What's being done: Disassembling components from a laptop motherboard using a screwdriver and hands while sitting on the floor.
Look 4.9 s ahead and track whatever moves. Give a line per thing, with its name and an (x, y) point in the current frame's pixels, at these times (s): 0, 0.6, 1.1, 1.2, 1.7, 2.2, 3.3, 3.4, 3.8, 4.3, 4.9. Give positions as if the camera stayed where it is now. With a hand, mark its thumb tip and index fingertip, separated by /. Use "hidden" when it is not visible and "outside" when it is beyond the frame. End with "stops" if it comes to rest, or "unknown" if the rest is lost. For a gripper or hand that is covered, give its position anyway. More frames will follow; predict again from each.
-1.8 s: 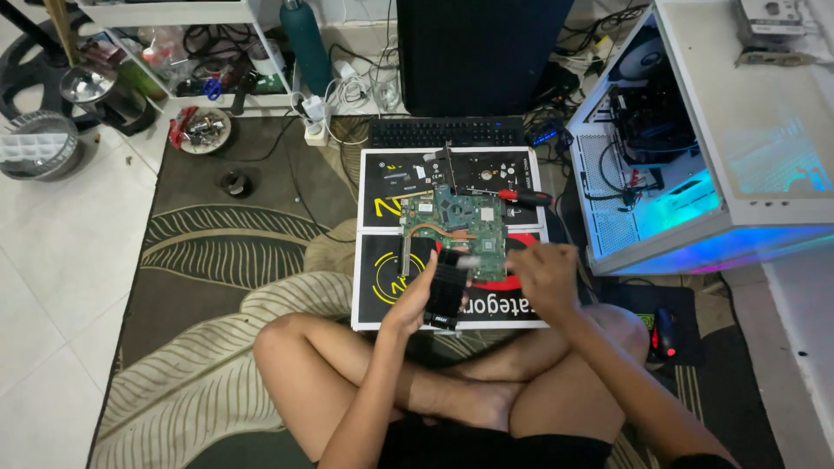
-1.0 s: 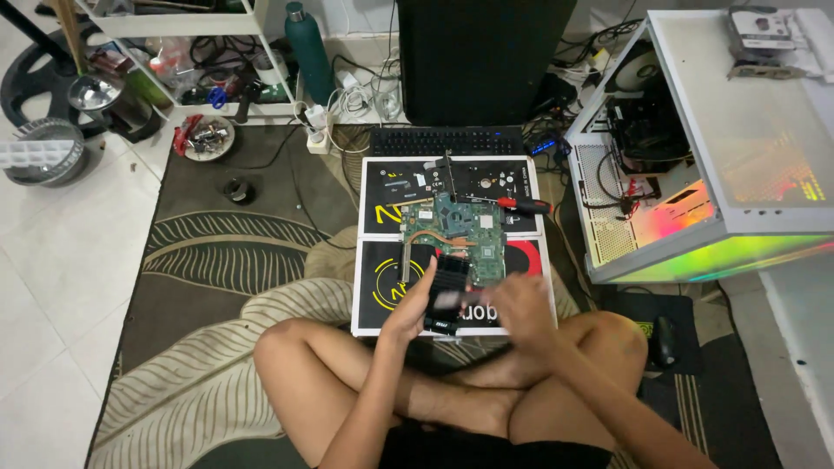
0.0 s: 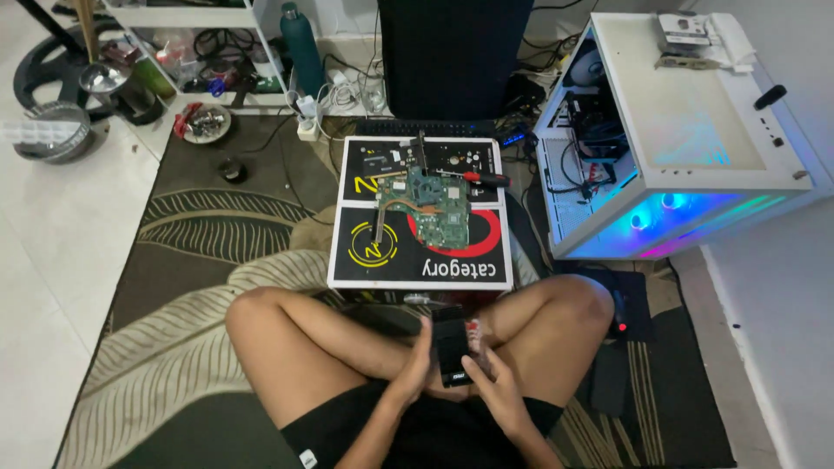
black finned heatsink: (451, 347) (441, 406) (434, 428) (447, 418) (441, 352) (425, 289) (401, 244) stops
red and white toothbrush: (478, 353) (489, 398) (488, 411) (502, 405) (487, 341) (466, 273) (441, 242) (436, 247) (425, 262) (434, 235) (432, 229)
left hand: (425, 321)/(449, 314) (396, 335)/(409, 322) (455, 356)/(438, 372) (446, 366)/(435, 372) (416, 346)/(412, 348) (411, 290)/(415, 263) (393, 207)/(416, 225) (393, 210)/(417, 230) (395, 206)/(419, 227) (391, 202)/(419, 225) (393, 204)/(417, 216)
right hand: (467, 364)/(465, 347) (471, 417)/(457, 397) (470, 434)/(452, 419) (480, 428)/(463, 411) (469, 359)/(455, 349) (450, 286)/(438, 283) (450, 246)/(448, 244) (445, 248)/(448, 245) (431, 257)/(439, 253) (443, 232)/(450, 234) (435, 226)/(447, 221)

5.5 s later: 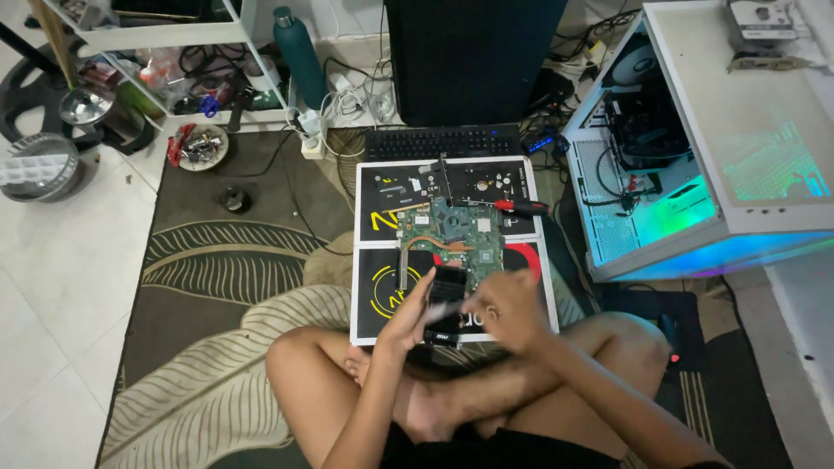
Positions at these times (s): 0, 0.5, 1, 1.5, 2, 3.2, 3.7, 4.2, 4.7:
black finned heatsink: (446, 305) (444, 306) (443, 308) (441, 310) (440, 309) (439, 312) (435, 299) (424, 298) (426, 313)
red and white toothbrush: (467, 305) (480, 264) (466, 312) (477, 305) (483, 281) (459, 278) (515, 284) (466, 316) (469, 334)
left hand: (432, 265)/(456, 269) (406, 261)/(450, 258) (419, 263)/(453, 263) (431, 261)/(456, 272) (437, 264)/(460, 274) (428, 270)/(450, 267) (437, 285)/(434, 264) (385, 269)/(428, 262) (375, 288)/(426, 275)
right hand: (469, 298)/(487, 294) (470, 277)/(490, 277) (469, 306)/(485, 303) (483, 300)/(500, 305) (476, 283)/(490, 281) (457, 282)/(477, 280) (521, 294)/(529, 295) (481, 335)/(472, 314) (481, 354)/(481, 353)

